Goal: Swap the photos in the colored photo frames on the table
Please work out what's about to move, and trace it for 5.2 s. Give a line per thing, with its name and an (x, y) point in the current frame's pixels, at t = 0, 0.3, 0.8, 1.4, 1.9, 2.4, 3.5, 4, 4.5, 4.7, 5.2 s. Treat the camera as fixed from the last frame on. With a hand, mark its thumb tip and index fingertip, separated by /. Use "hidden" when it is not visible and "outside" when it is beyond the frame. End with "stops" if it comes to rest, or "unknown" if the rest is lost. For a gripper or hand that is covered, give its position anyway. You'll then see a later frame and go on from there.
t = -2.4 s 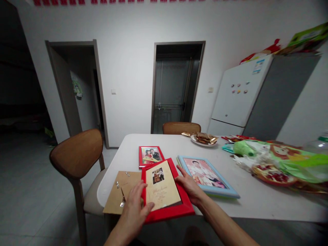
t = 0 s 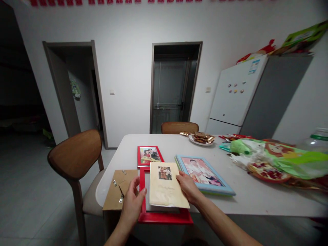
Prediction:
red photo frame: (162, 194) (161, 192) stops
brown backing board: (121, 189) (121, 189) (121, 189) (120, 185) (135, 181) (157, 188) (155, 187) (155, 186) (156, 187) stops
left hand: (146, 187)/(142, 177) (155, 216)/(156, 199) (157, 213)/(158, 202) (116, 206)/(118, 193) (132, 205)/(137, 185) (154, 209)/(155, 201) (154, 221)/(155, 202) (166, 223)/(162, 195) (161, 222)/(156, 194) (160, 224)/(153, 200) (159, 224)/(153, 206)

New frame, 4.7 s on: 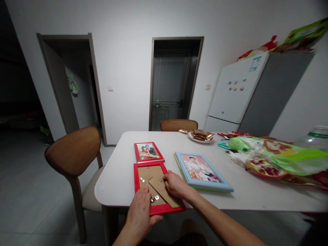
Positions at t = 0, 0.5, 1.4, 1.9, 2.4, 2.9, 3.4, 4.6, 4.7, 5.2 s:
red photo frame: (156, 187) (158, 188) (157, 187) (157, 188) (156, 188) (158, 178) (187, 161) (202, 166) stops
red photo frame: (148, 152) (148, 152) (148, 152) (148, 152) (148, 152) (148, 152) (148, 152) (153, 151) (153, 151) (158, 181)
purple wedding photo with cream back: hidden hidden hidden hidden hidden hidden (189, 160) (202, 165) stops
brown backing board: (155, 184) (157, 186) (156, 186) (155, 187) (154, 188) (159, 176) hidden hidden hidden hidden
couple photo with white back: (148, 151) (148, 151) (148, 151) (148, 151) (148, 151) (148, 151) (148, 151) (153, 150) (153, 150) (158, 179)
left hand: (159, 220)/(152, 196) (158, 220)/(152, 203) (156, 221)/(151, 209) (156, 222)/(152, 207) (155, 222)/(152, 207) (154, 201)/(156, 195) (191, 170)/(174, 152) unknown
right hand: (167, 181)/(165, 184) (167, 185)/(162, 183) (149, 182)/(145, 182) (147, 182)/(146, 183) (151, 166)/(153, 167) (176, 167)/(170, 168) (197, 161)/(191, 159) (169, 181)/(166, 173) (171, 180)/(170, 170) (174, 181)/(172, 172)

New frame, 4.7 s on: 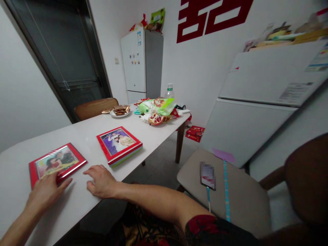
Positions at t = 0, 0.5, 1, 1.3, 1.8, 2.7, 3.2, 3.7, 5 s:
red photo frame: (56, 164) (58, 208) (26, 211) (57, 210) (59, 211) (62, 212) (59, 215) (62, 214) (71, 206)
brown backing board: hidden hidden outside (27, 224) (25, 229) (31, 230) (35, 226) (38, 229) outside
couple photo with white back: (56, 162) (61, 203) hidden hidden hidden hidden hidden hidden (76, 201)
left hand: (72, 179)/(62, 175) (72, 230)/(73, 219) outside outside outside/(61, 240) outside/(60, 236) outside/(61, 232) outside/(67, 238) outside
right hand: (88, 184)/(83, 174) (87, 185)/(85, 175) (43, 245)/(45, 211) (73, 243)/(59, 229) (71, 224)/(63, 232) (82, 186)/(82, 190) (48, 209)/(55, 209) (60, 192)/(65, 191) (91, 190)/(92, 180)

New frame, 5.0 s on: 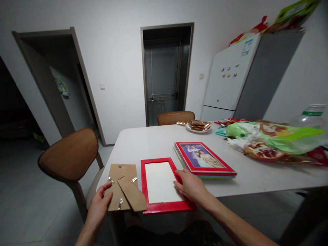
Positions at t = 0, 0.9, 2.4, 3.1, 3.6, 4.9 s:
red photo frame: (165, 183) (166, 180) (168, 190) (168, 190) (168, 190) (163, 188)
couple photo with white back: (162, 182) (158, 172) (134, 177) (122, 169) (167, 175) (162, 186)
left hand: (113, 191)/(111, 184) (164, 192)/(168, 174) (132, 199)/(137, 180) (114, 175)/(114, 172) (148, 191)/(144, 183) (149, 221)/(153, 204)
right hand: (175, 181)/(175, 174) (171, 171)/(171, 156) (146, 179)/(142, 166) (141, 179)/(139, 176) (173, 167)/(169, 157) (168, 177)/(170, 166)

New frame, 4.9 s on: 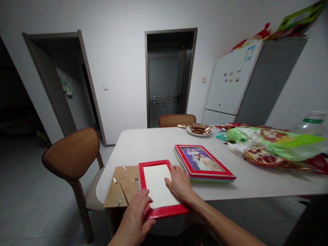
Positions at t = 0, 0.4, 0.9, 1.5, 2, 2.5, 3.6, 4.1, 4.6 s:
red photo frame: (162, 187) (162, 184) (162, 184) (159, 184) (155, 180) (155, 185) stops
brown backing board: (123, 185) (125, 183) (126, 178) (158, 182) (155, 178) (155, 183) (155, 182) (155, 182) (155, 185)
left hand: (147, 218)/(152, 202) (120, 202)/(121, 191) (122, 198)/(122, 187) (161, 204)/(161, 193) (153, 195)/(154, 188) (155, 217)/(154, 199) (156, 213)/(154, 193) (155, 214)/(154, 203) (154, 216)/(153, 206)
right hand: (168, 178)/(169, 167) (130, 203)/(133, 186) (137, 193)/(132, 182) (179, 195)/(170, 186) (170, 187)/(163, 180) (169, 189)/(163, 184) (160, 208)/(158, 204) (160, 207)/(158, 207) (145, 181)/(144, 185)

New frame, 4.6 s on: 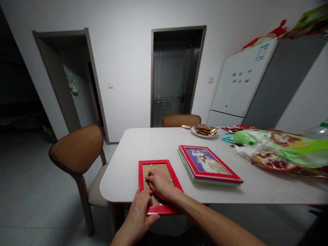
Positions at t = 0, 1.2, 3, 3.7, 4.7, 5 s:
red photo frame: (208, 163) (208, 163) (158, 157) (157, 143) stops
red photo frame: (159, 186) (158, 184) (157, 145) (164, 147) (157, 145) (156, 154)
couple photo with white back: hidden hidden (158, 144) hidden (156, 142) (157, 152)
light blue photo frame: (218, 183) (218, 183) (158, 161) (164, 159) stops
green photo frame: (218, 185) (218, 185) (158, 162) (164, 161) stops
left hand: (156, 215)/(156, 205) (157, 213)/(164, 196) unknown
right hand: (148, 180)/(147, 183) (174, 158)/(171, 158) (168, 150)/(165, 149) (166, 140)/(169, 118) (155, 154)/(155, 149) (155, 169)/(152, 162)

